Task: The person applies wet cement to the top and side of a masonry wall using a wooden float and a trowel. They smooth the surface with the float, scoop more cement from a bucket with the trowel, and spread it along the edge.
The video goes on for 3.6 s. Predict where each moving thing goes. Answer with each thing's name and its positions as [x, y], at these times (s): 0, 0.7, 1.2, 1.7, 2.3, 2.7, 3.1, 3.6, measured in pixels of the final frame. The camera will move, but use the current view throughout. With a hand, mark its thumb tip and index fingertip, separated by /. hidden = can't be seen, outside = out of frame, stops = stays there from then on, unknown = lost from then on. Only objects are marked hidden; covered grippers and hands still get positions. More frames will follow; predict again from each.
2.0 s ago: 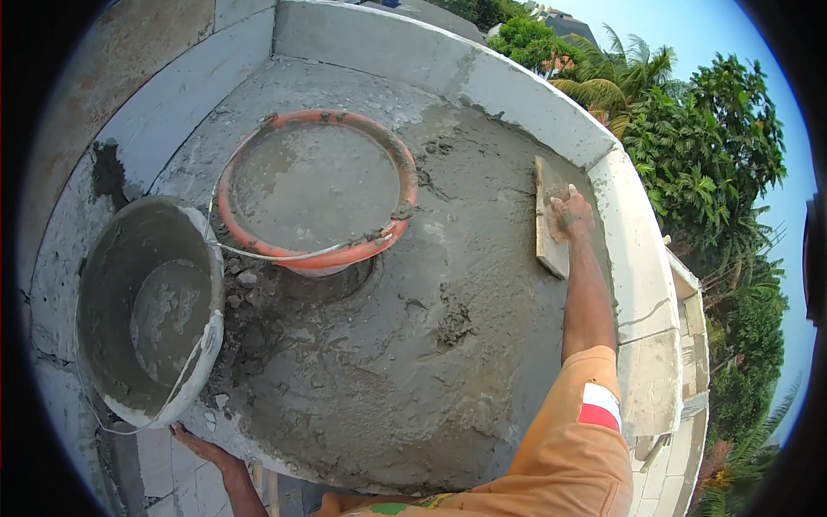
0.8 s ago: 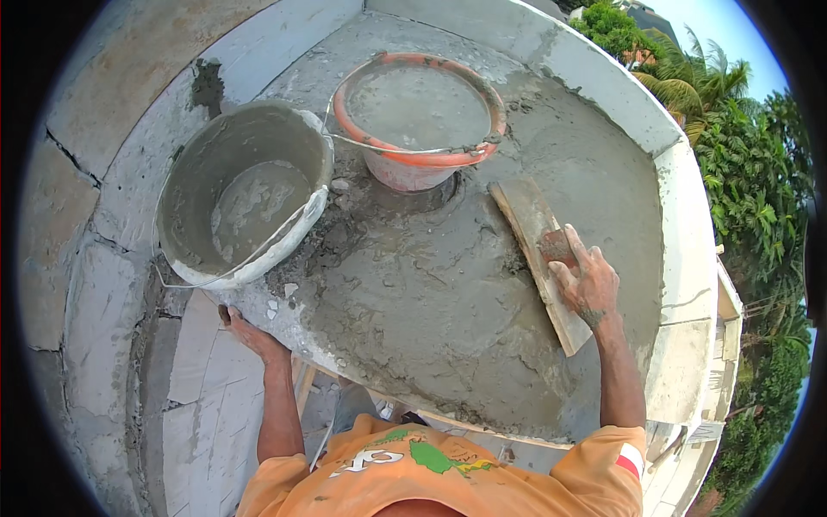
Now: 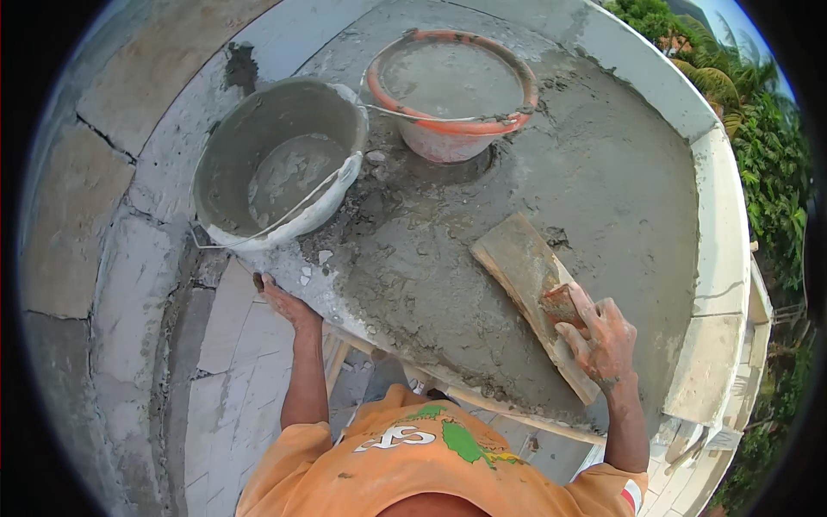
wooden float: [538, 304] [578, 316] [564, 333] [582, 297] [677, 348] [653, 415] [637, 383] [643, 419]
left hand: [268, 278]/[266, 268] [271, 276]/[267, 268] [264, 269]/[265, 257] [256, 264]/[262, 254] [256, 258]/[257, 253] [262, 262]/[247, 257] [282, 253]/[263, 250] [308, 238]/[290, 230]
right hand: [568, 329]/[578, 283] [591, 342]/[612, 302] [569, 363]/[585, 328] [578, 308]/[594, 272] [682, 358]/[710, 346] [656, 420]/[683, 415] [630, 399]/[664, 384] [645, 423]/[677, 420]

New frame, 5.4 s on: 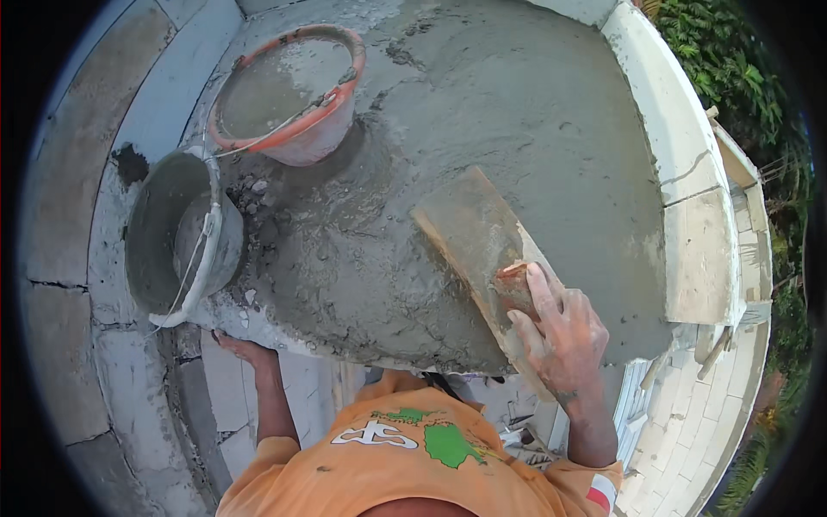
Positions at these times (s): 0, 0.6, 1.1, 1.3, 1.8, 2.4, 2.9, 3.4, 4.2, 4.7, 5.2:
wooden float: [501, 274] [562, 211] [581, 164] [547, 100] [452, 41] [536, 43] [602, 80] [523, 49] [543, 40] [585, 110] [509, 107]
left hand: [221, 331]/[219, 327] [225, 339]/[224, 329] [227, 339]/[225, 330] [233, 342]/[223, 336] [228, 352]/[224, 346] [231, 359]/[224, 353] [232, 357]/[225, 351] [225, 359]/[225, 347] [237, 365]/[229, 363] [243, 363]/[239, 358] [227, 341]/[223, 334]
right hand: [523, 317]/[534, 267] [570, 229]/[587, 184] [580, 159]/[592, 122] [554, 104]/[563, 66] [447, 43]/[440, 15] [536, 30]/[543, 20] [600, 66]/[612, 62] [521, 40]/[531, 18] [538, 23]/[548, 19] [580, 92]/[597, 72] [507, 99]/[519, 66]

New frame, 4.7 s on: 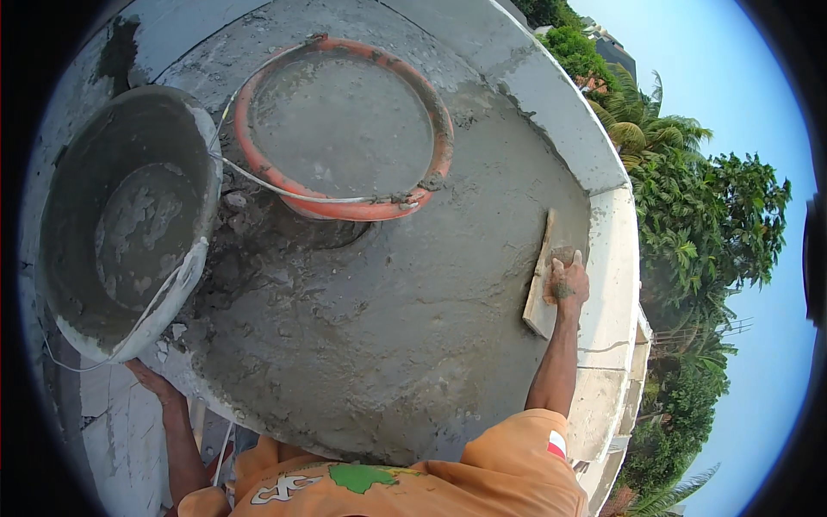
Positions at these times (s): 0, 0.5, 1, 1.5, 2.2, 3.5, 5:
wooden float: [549, 274] [502, 251] [531, 379] [347, 409] [456, 422] [488, 398] [524, 413]
left hand: [127, 358]/[121, 345] [123, 338]/[117, 318] [124, 331]/[123, 312] [125, 325]/[122, 306] [121, 325]/[122, 303] [141, 310]/[115, 300] [130, 270]/[121, 262]
right hand: [556, 260]/[578, 250] [506, 246]/[533, 225] [536, 381]/[566, 362] [380, 440]/[380, 415] [462, 444]/[481, 421] [485, 418]/[510, 396] [519, 425]/[552, 413]

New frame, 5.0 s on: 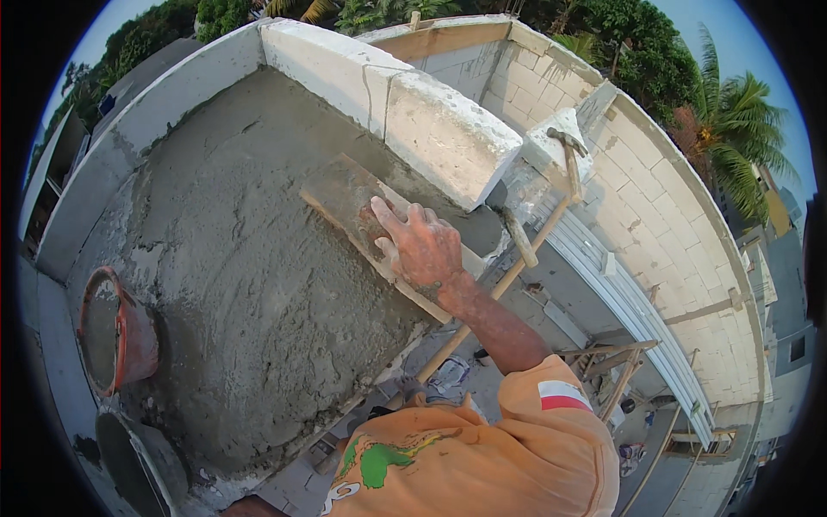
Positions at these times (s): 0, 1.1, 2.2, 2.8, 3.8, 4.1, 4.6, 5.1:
wooden float: [377, 230] [405, 221] [407, 215] [383, 230] stops
left hand: [211, 490]/[212, 494] [220, 503]/[214, 499] [223, 503]/[221, 500] [226, 504]/[222, 501] [230, 509]/[230, 505] [229, 516]/[227, 511] outside/[234, 511] [234, 509]/[231, 507]
right hand: [384, 244]/[378, 201] [417, 218]/[421, 174] [409, 230]/[437, 207] [401, 231]/[396, 211] [379, 270]/[395, 227] [543, 216]/[564, 209] [514, 205]/[516, 205] [456, 176]/[474, 163]

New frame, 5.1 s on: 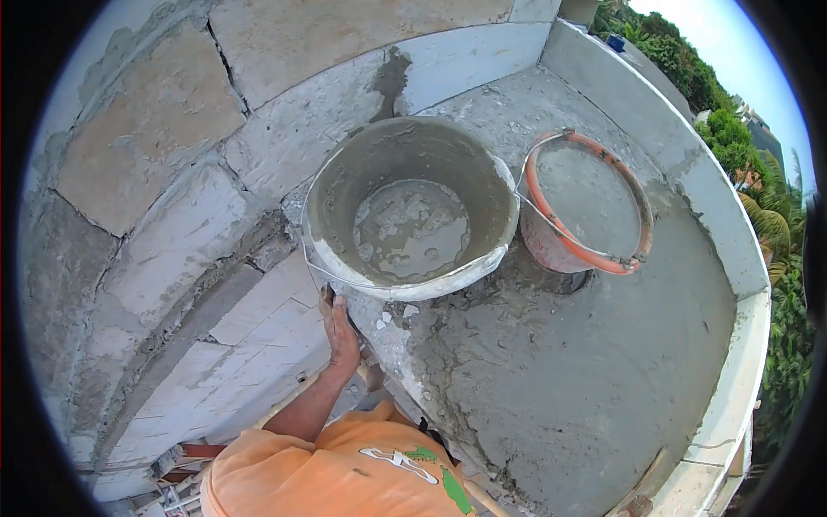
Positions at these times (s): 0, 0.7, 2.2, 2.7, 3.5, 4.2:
metal trowel: hidden [484, 184] [419, 239] [485, 191] [411, 240] [400, 229]
left hand: [335, 300]/[329, 285] [408, 298]/[383, 251] [406, 285]/[379, 240] [394, 278]/[376, 245] [388, 282]/[376, 255] [394, 276]/[380, 246]
right hand: [648, 516]/outside [545, 226]/[530, 173] [461, 214]/[460, 215] [456, 226]/[460, 212] [421, 195]/[422, 193] [438, 209]/[436, 210]

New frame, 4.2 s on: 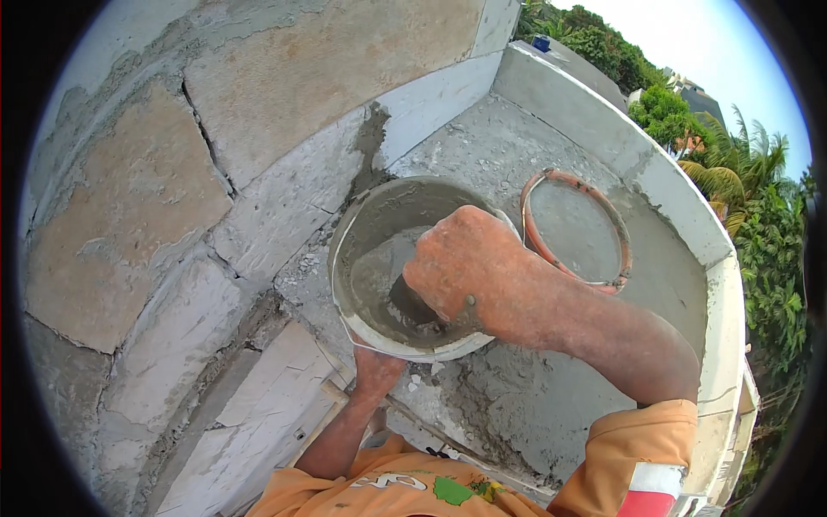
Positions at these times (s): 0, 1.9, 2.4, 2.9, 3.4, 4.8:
metal trowel: [413, 297] [683, 429] [708, 474] [685, 454] [676, 453] hidden
grey cement-coated bucket: [420, 268] [387, 251] [386, 247] [393, 252] [397, 260] [426, 256]
left hand: [408, 338]/[383, 310] [378, 319]/[352, 301] [379, 313]/[339, 292] [385, 322]/[355, 296] [385, 336]/[357, 306] [420, 332]/[380, 293]
right hand: [470, 286]/[470, 288] [673, 457]/[690, 452] [684, 500]/[687, 507] [680, 477]/[677, 481] [673, 485]/[660, 487] [411, 327]/[401, 303]

